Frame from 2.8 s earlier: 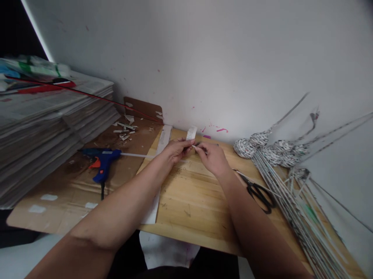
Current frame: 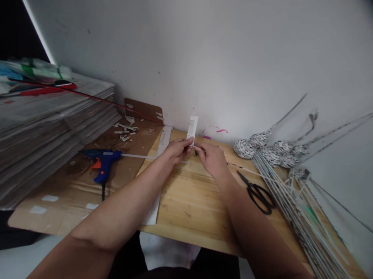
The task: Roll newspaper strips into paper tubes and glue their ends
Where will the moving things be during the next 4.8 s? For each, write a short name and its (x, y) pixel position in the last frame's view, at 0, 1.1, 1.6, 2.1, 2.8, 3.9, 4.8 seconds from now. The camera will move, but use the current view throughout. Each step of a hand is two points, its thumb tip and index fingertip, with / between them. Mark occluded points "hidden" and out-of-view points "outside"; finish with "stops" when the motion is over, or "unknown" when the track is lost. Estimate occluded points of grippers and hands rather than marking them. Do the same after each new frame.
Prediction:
rolled newspaper tube: (234, 165) (236, 171) (235, 171) (235, 171) (235, 171) (247, 178) (128, 226)
left hand: (194, 138)/(194, 141) (193, 139)/(193, 141) (193, 139)/(192, 140) (192, 137)/(191, 140) (191, 137)/(191, 139) (197, 133)/(199, 132) (123, 223)/(130, 209)
right hand: (196, 148)/(196, 149) (197, 148)/(197, 150) (196, 148)/(196, 152) (197, 148)/(197, 152) (197, 148)/(197, 152) (203, 142)/(201, 145) (127, 240)/(130, 225)

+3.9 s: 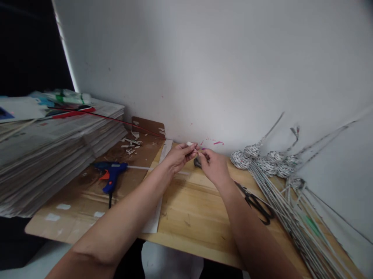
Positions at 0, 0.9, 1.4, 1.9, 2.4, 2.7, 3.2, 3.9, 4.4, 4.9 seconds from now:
rolled newspaper tube: (240, 186) (134, 228) outside outside outside outside outside outside outside outside
blue hot glue gun: (112, 172) (112, 172) (112, 172) (112, 172) (119, 168) (123, 181) (128, 197) (130, 213) (131, 217) (125, 216)
left hand: (195, 146)/(196, 145) (130, 225)/(136, 213) (104, 241)/(114, 225) (79, 242)/(78, 244) (61, 249)/(55, 252) (50, 250)/(44, 251) (49, 248)/(49, 244) (53, 251)/(65, 234) (53, 252)/(66, 234) (50, 258)/(63, 240)
right hand: (200, 153)/(199, 156) (133, 240)/(136, 228) (110, 233)/(109, 235) (106, 188)/(121, 191) (114, 181)/(110, 184) (122, 193)/(122, 197) (123, 218)/(131, 232) (116, 247)/(126, 241) (117, 256)/(124, 242) (113, 253)/(123, 244)

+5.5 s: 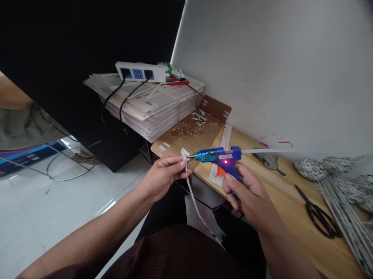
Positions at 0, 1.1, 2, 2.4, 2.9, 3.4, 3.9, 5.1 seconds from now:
rolled newspaper tube: (197, 210) (200, 216) (201, 214) (190, 214) (186, 212) (188, 212) (194, 213) (213, 177)
blue hot glue gun: (223, 160) (214, 145) (214, 141) (199, 140) (193, 137) (193, 135) (192, 138) (198, 142)
left hand: (188, 162)/(190, 161) (195, 170)/(198, 171) (189, 162)/(188, 163) (175, 163)/(173, 163) (173, 163)/(171, 163) (176, 163)/(174, 163) (184, 164)/(182, 165) (203, 170)/(202, 168)
right hand: (226, 174)/(225, 177) (198, 165)/(206, 157) (201, 156)/(206, 155) (193, 141)/(194, 146) (193, 141)/(191, 141) (191, 145)/(191, 139) (191, 143)/(193, 148) (215, 180)/(211, 181)

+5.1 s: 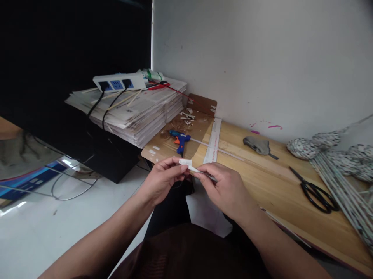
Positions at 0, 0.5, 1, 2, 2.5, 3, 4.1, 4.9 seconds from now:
rolled newspaper tube: (197, 171) (195, 171) (192, 173) (204, 184) (209, 184) (194, 177) (194, 179) (183, 190)
left hand: (187, 167)/(186, 164) (186, 170)/(187, 166) (187, 173)/(187, 171) (185, 175)/(185, 172) (189, 175)/(188, 174) (191, 175)/(189, 177) (190, 174)/(189, 168) (160, 158)/(162, 153)
right hand: (199, 174)/(196, 176) (199, 173)/(196, 178) (193, 176)/(190, 176) (195, 181)/(185, 174) (196, 180)/(187, 176) (193, 180)/(193, 179) (191, 180)/(196, 174) (175, 140)/(184, 151)

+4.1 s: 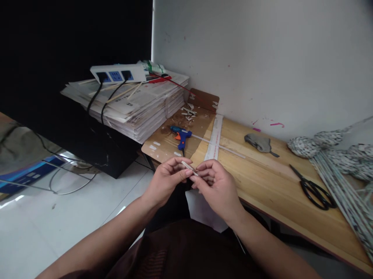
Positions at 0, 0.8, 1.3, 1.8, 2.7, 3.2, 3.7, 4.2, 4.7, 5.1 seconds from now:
rolled newspaper tube: (197, 175) (185, 187) (174, 186) (177, 185) (181, 186) stops
blue hot glue gun: (182, 136) (179, 133) (183, 134) (189, 148) (198, 151) stops
left hand: (192, 171)/(192, 164) (161, 153)/(163, 149) (152, 150)/(155, 144) (161, 151)/(164, 143) (167, 153)/(171, 149) stops
right hand: (194, 176)/(199, 170) (177, 136)/(185, 147) (188, 146)/(185, 145) (188, 159)/(187, 159) (194, 161)/(195, 162) stops

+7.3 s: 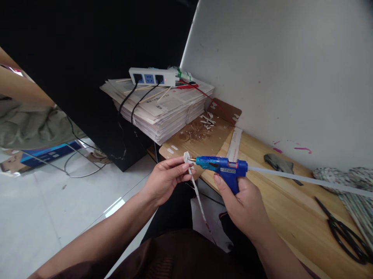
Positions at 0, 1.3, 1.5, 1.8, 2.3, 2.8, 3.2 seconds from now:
blue hot glue gun: (226, 169) (226, 169) (226, 170) (226, 171) (234, 160) (217, 171) (215, 170)
left hand: (190, 165)/(192, 160) (190, 165)/(192, 159) (189, 162)/(192, 160) (187, 161)/(190, 159) (188, 162)/(190, 161) (188, 165)/(189, 165) (189, 166)/(185, 167)
right hand: (217, 179)/(216, 178) (217, 178)/(217, 175) (217, 179)/(217, 176) (218, 180)/(217, 176) (220, 172)/(219, 171) (196, 185)/(201, 177) (197, 184)/(200, 176)

